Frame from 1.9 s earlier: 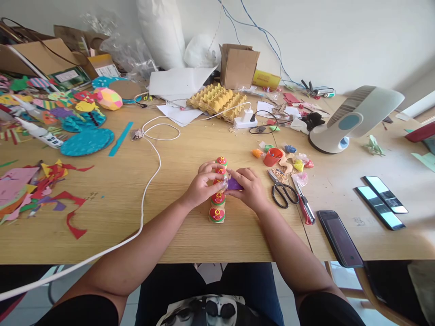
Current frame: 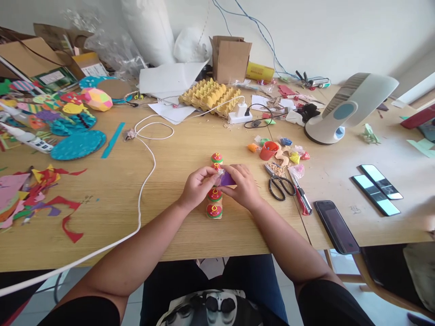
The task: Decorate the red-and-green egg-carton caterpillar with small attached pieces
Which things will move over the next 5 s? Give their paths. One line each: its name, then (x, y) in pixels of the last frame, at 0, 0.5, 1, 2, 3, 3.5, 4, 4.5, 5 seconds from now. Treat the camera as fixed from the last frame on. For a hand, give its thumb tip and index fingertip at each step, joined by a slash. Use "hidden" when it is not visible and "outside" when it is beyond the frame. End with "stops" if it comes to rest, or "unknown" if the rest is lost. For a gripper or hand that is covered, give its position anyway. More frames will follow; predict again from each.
bag of purple clay: (226, 179) (229, 180) (227, 182) (246, 168) (258, 169) (259, 170) (261, 171) stops
wooden toothpick: hidden hidden hidden hidden (249, 179) (249, 179) (247, 178) (235, 168) (229, 167)
left hand: (218, 174)/(218, 176) (222, 179)/(224, 175) (220, 178)/(221, 178) (210, 167)/(211, 166) (210, 166)/(211, 166) (209, 166)/(211, 166) (209, 166)/(211, 166) (207, 164)/(213, 164) (207, 165)/(212, 175)
right hand: (216, 188)/(220, 165) (220, 189)/(221, 167) (218, 188)/(218, 169) (243, 160)/(243, 163) (258, 171)/(255, 167) (256, 179)/(254, 180) (254, 180)/(252, 181) (237, 172)/(232, 168) (233, 170)/(227, 164)

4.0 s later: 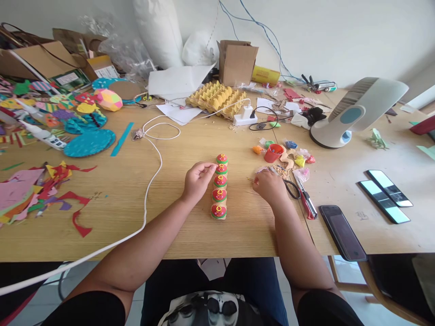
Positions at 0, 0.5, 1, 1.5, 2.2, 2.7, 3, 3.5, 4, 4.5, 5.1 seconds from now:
wooden toothpick: (251, 180) (240, 170) (234, 168) (250, 175) (250, 177) (229, 180) (228, 181) (232, 175) (233, 173) (235, 173) (229, 177)
small piece of purple clay: (215, 167) (214, 165) (215, 168) (217, 168) (218, 168) (227, 178) (227, 179) (213, 164) (214, 166) (216, 168) (225, 175)
left hand: (215, 167)/(216, 167) (213, 164)/(218, 165) (213, 165)/(217, 176) (217, 167)/(217, 169) (219, 169)/(219, 169) (227, 179)/(228, 177) (227, 178)/(227, 180) (212, 165)/(212, 165) (184, 151)/(183, 156) (216, 167)/(216, 171) (224, 175)/(225, 176)
right hand: (258, 182)/(256, 183) (241, 173)/(237, 170) (237, 172)/(231, 166) (254, 175)/(250, 176) (251, 176)/(250, 179) (232, 178)/(232, 180) (229, 180)/(230, 185) (235, 174)/(232, 178) (236, 174)/(233, 177) (237, 170)/(237, 175) (228, 179)/(227, 179)

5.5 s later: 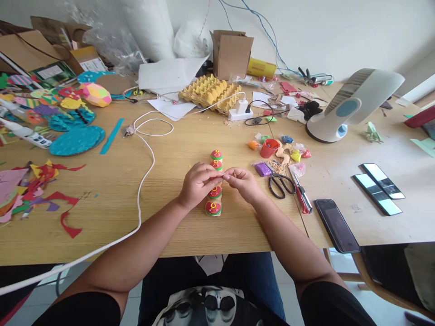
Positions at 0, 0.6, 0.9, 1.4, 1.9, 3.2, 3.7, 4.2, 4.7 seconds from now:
left hand: (223, 178)/(224, 175) (222, 178)/(223, 175) (222, 178)/(224, 176) (219, 175)/(219, 176) (214, 170)/(219, 167) (219, 173)/(219, 173) (220, 174)/(220, 174) (223, 178)/(225, 176) (224, 178)/(224, 177)
right hand: (224, 175)/(224, 178) (223, 175)/(225, 180) (224, 176)/(225, 180) (226, 171)/(227, 175) (225, 171)/(227, 175) (227, 172)/(231, 173) (223, 172)/(228, 176) (221, 180)/(224, 183) (221, 182)/(226, 185)

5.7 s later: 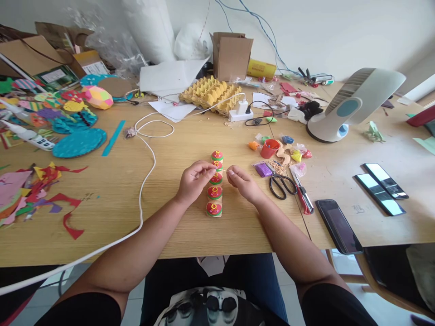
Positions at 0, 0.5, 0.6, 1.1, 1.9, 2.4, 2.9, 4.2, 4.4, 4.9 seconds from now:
small piece of purple clay: (215, 168) (215, 169) (215, 169) (215, 169) (215, 168) (215, 169) (221, 174) (215, 170) (213, 168) (222, 175)
left hand: (215, 170)/(216, 170) (215, 169)/(215, 170) (215, 169)/(215, 171) (214, 169)/(215, 170) (213, 168)/(217, 169) (215, 169)/(216, 170) (220, 175)/(220, 171) (213, 168)/(215, 173) (211, 166)/(216, 169) (222, 177)/(223, 173)

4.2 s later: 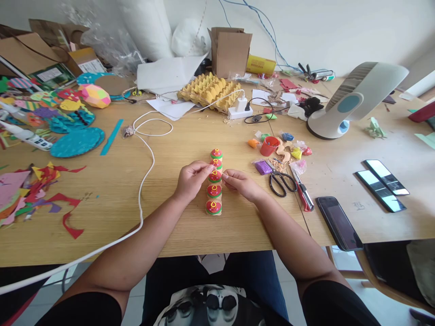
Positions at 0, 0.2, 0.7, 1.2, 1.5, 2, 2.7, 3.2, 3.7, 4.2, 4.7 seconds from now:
wooden toothpick: (220, 172) (220, 172) (226, 171) (228, 164) (224, 172) (223, 175) (224, 166) (223, 169) stops
small piece of purple clay: (214, 168) (212, 166) (222, 173) (220, 169) (222, 174) (222, 177) (218, 167) (219, 172) stops
left hand: (212, 166)/(214, 171) (210, 164)/(215, 167) (221, 175)/(223, 171) (219, 171)/(220, 170) (225, 179)/(225, 175) (225, 180)/(225, 179) (216, 170)/(214, 164) (218, 172)/(216, 165) (217, 172)/(217, 168) (216, 170)/(218, 168) (219, 173)/(219, 170)
right hand: (222, 175)/(228, 184) (223, 173)/(229, 183) (225, 173)/(227, 178) (232, 162)/(233, 175) (222, 173)/(226, 184) (223, 176)/(226, 188) (226, 169)/(224, 169) (225, 172)/(226, 172) stops

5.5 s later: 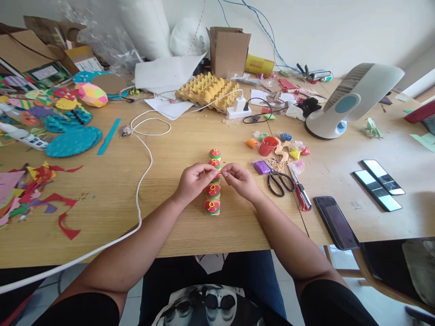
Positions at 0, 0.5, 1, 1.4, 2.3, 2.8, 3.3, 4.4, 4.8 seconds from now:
wooden toothpick: (221, 169) (220, 170) (221, 173) (232, 163) (227, 151) (225, 154) stops
small piece of purple clay: (217, 171) (213, 168) (219, 174) (224, 162) hidden hidden hidden hidden hidden
left hand: (216, 172)/(216, 172) (211, 167)/(217, 171) (217, 173)/(217, 172) (213, 166)/(213, 163) (189, 148)/(198, 146) (191, 149)/(200, 146) (192, 149)/(201, 146) unknown
right hand: (221, 173)/(222, 174) (221, 173)/(223, 175) (220, 174)/(221, 177) (239, 157)/(238, 160) (228, 144)/(229, 145) (225, 147)/(225, 147) stops

